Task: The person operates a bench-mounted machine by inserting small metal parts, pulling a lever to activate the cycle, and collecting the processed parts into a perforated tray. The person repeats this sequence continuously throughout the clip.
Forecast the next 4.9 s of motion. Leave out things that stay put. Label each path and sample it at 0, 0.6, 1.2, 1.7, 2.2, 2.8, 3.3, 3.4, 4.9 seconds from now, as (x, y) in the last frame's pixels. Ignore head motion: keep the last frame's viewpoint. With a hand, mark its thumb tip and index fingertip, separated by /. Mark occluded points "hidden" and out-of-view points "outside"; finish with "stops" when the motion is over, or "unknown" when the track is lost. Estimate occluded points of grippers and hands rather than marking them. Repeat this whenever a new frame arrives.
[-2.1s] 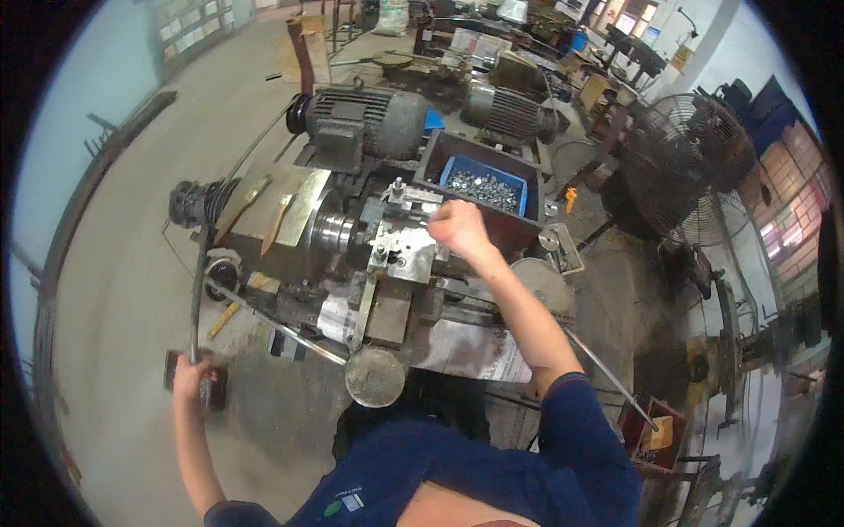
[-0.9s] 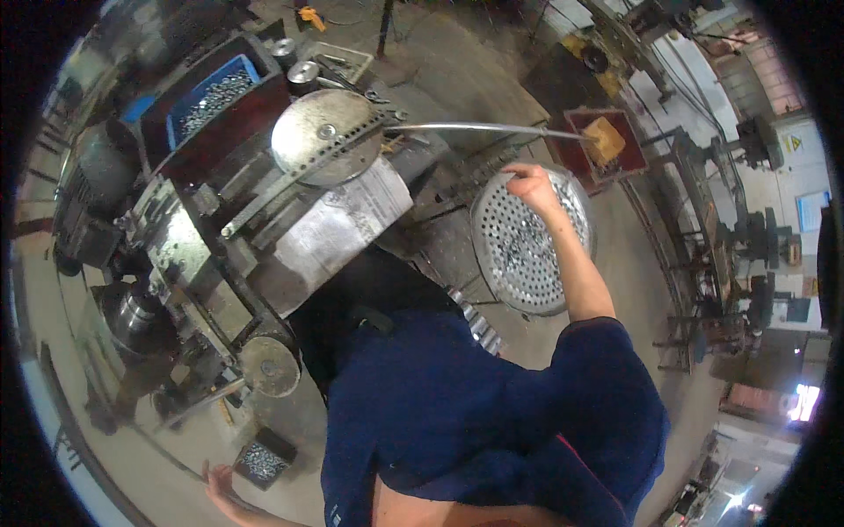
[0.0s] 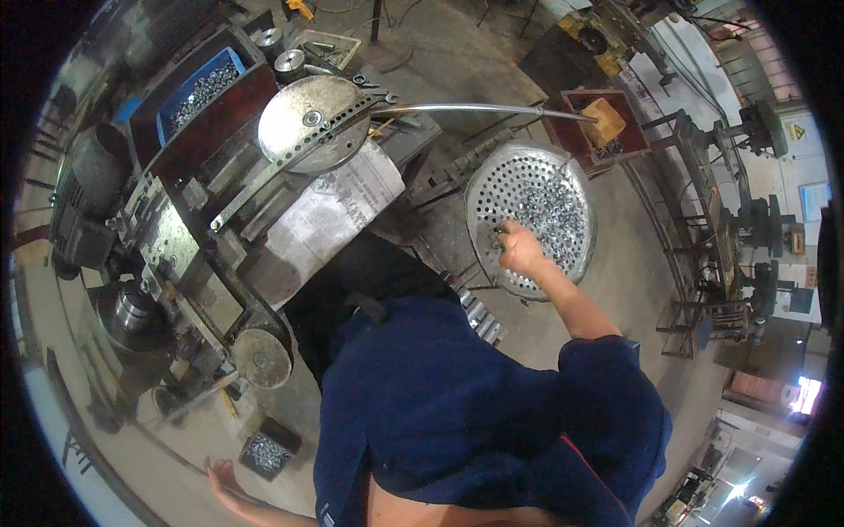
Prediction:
long curved steel lever: (185, 461) (191, 464) (191, 497) (191, 497) (191, 497) (191, 497) (219, 477) (220, 473) (201, 479)
small shiny metal part: hidden (496, 215) (260, 286) (260, 299) (250, 307) (218, 312) (145, 288) (149, 285) hidden
left hand: (206, 470)/(205, 456) (212, 470)/(202, 470) (262, 295)/(245, 266) (261, 304)/(247, 270) (242, 316)/(243, 274) (209, 346)/(204, 312) (241, 481)/(232, 484) (247, 475)/(244, 478) (224, 421)/(220, 422)
right hand: (505, 255)/(503, 243) (501, 247)/(497, 231) (316, 306)/(272, 294) (309, 313)/(271, 308) (300, 318)/(257, 320) (260, 316)/(227, 314) (164, 286)/(156, 281) (166, 284)/(162, 279) (197, 235)/(177, 229)

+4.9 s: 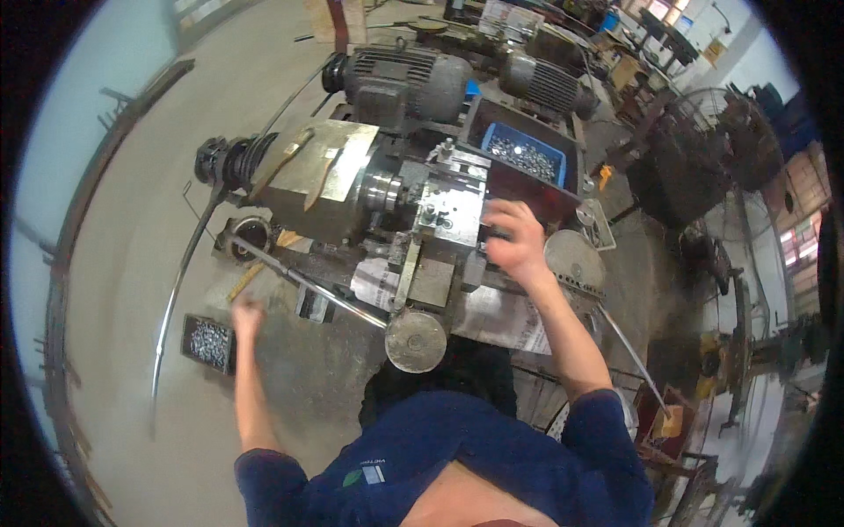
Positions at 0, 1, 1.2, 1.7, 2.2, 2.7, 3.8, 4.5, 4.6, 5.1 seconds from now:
long curved steel lever: (177, 283) (177, 283) (177, 283) (177, 283) (177, 283) (177, 283) (196, 287) (178, 305) (182, 300) (217, 298)
steel lever with large disc: (634, 357) (620, 368) (586, 377) (573, 376) (621, 365) (638, 358) stops
left hand: (262, 301)/(255, 296) (270, 251)/(272, 256) (278, 254)/(275, 255) (276, 254)/(273, 254) (278, 254)/(278, 255) (299, 293)/(288, 291) (214, 287)/(210, 274) (184, 305)/(177, 311) (189, 306)/(181, 311) (232, 329)/(222, 330)
right hand: (498, 244)/(493, 224) (618, 382)/(625, 381) (579, 414)/(582, 412) (559, 417)/(558, 414) (621, 378)/(629, 370) (567, 377)/(581, 360) (437, 221)/(432, 205) (407, 209)/(412, 203) (407, 209)/(410, 203) (415, 210)/(420, 203)

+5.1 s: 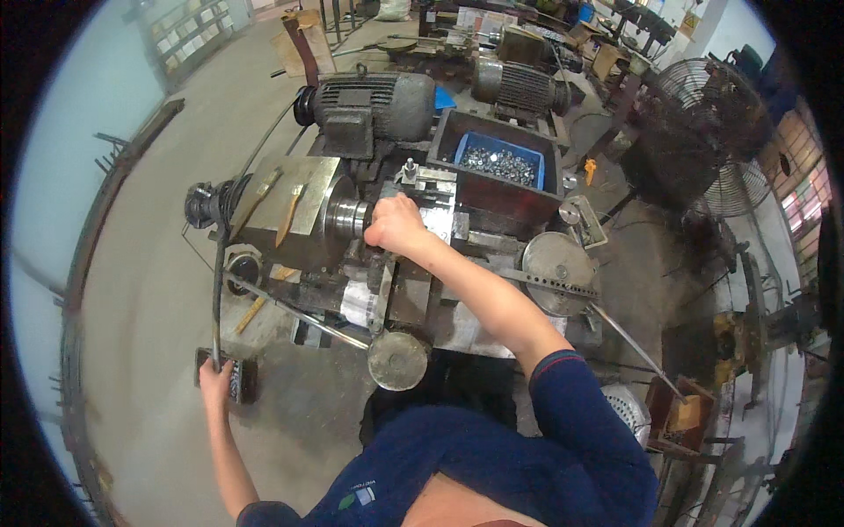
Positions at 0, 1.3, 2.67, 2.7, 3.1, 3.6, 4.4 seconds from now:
long curved steel lever: (216, 336) (215, 306) (216, 312) (217, 311) (214, 312) (208, 319) (215, 320)
left hand: (229, 364)/(221, 366) (228, 321)/(228, 324) (222, 325)/(222, 335) (221, 325)/(222, 335) (217, 330)/(217, 335) (211, 334)/(206, 339) (222, 326)/(224, 334)
right hand: (381, 234)/(385, 225) (622, 305)/(626, 305) (613, 303)/(621, 305) (613, 304)/(621, 305) (608, 308)/(614, 305) (611, 309)/(612, 308) (613, 306)/(620, 305)

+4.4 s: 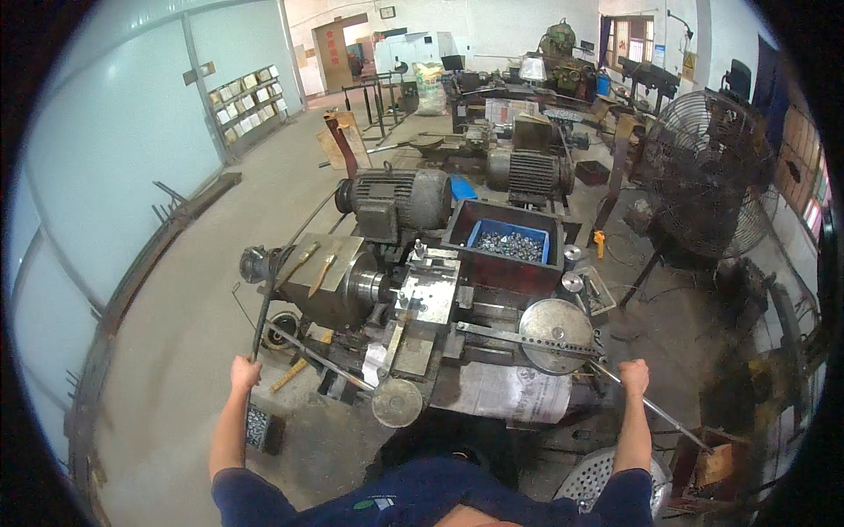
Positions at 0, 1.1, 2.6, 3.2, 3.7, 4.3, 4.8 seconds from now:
long curved steel lever: (253, 356) (254, 354) (247, 333) (249, 334) (248, 353) (248, 384) (248, 384)
small shiny metal part: hidden hidden hidden hidden (566, 415) (462, 370) (446, 367)
left hand: (258, 364)/(258, 371) (256, 365)/(255, 369) (261, 357)/(255, 355) (263, 362)/(254, 355) (334, 355)/(337, 346) (452, 366)/(467, 377) (446, 363)/(439, 374)
right hand: (625, 368)/(632, 367) (626, 371)/(631, 370) (611, 498)/(621, 489) (613, 489)/(618, 488) (559, 445)/(564, 423) (474, 409)/(462, 376) (461, 402)/(449, 378)

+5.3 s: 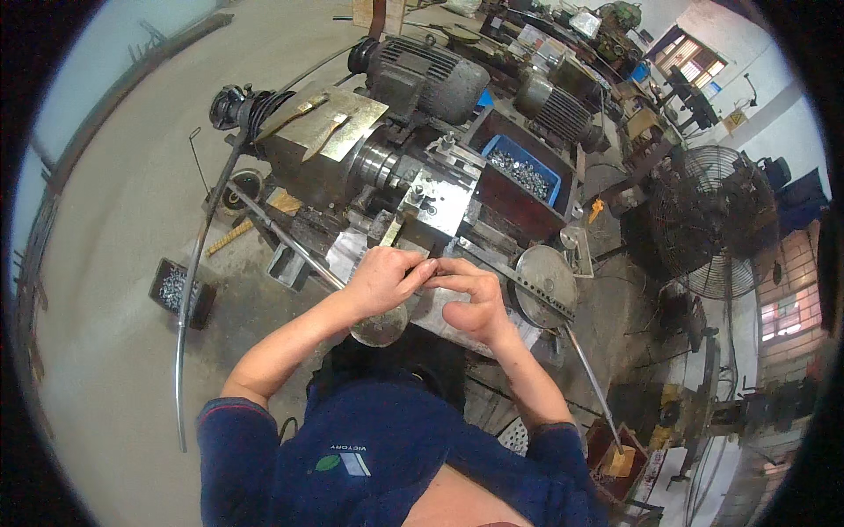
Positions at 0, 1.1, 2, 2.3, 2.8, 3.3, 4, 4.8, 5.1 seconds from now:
long curved steel lever: (193, 266) (194, 265) (142, 238) (172, 222) stops
steel lever with large disc: (596, 385) (596, 385) (596, 385) (596, 385) (597, 387) (567, 389) (531, 388) (601, 374) (602, 377)
small shiny metal part: (434, 270) (395, 181) hidden hidden hidden hidden hidden hidden hidden
left hand: (434, 266)/(417, 276) (204, 295)/(188, 272) (140, 250)/(141, 246) (238, 265)/(236, 255) (264, 257)/(265, 245) (270, 211)/(265, 214) (267, 217)/(262, 217) (260, 217)/(264, 222) (274, 263)/(263, 256)
right hand: (449, 308)/(433, 283) (402, 197)/(397, 184) (405, 196)/(405, 186) (494, 248)/(497, 226) (583, 367)/(592, 355) (563, 415)/(570, 415) (508, 433)/(509, 426) (576, 378)/(603, 368) (511, 396)/(528, 380)

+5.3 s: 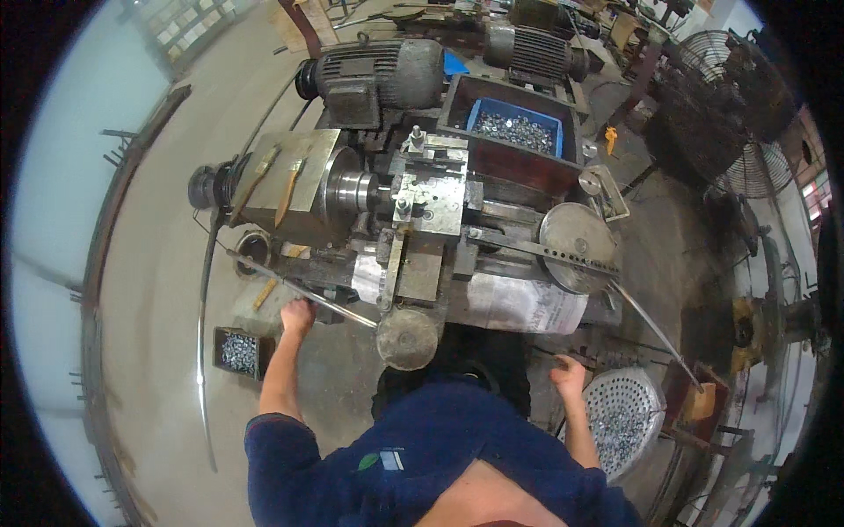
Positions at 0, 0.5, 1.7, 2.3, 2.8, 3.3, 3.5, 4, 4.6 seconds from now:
long curved steel lever: (202, 310) (202, 310) (181, 329) (212, 330) (224, 309) (225, 303) (224, 302) (214, 287) (205, 282)
left hand: (318, 306)/(305, 308) (320, 313)/(309, 308) (184, 334)/(182, 336) (223, 353)/(214, 355) (242, 344)/(238, 340) (240, 330)/(240, 330) (241, 330)/(241, 328) (223, 311)/(225, 303) (216, 301)/(220, 296)
right hand: (555, 371)/(560, 356) (570, 338)/(570, 323) (389, 209)/(390, 202) (374, 206)/(382, 197) (430, 190)/(431, 184) (519, 148)/(518, 128) (536, 166)/(535, 147) (649, 326)/(652, 311) (600, 427)/(605, 420)

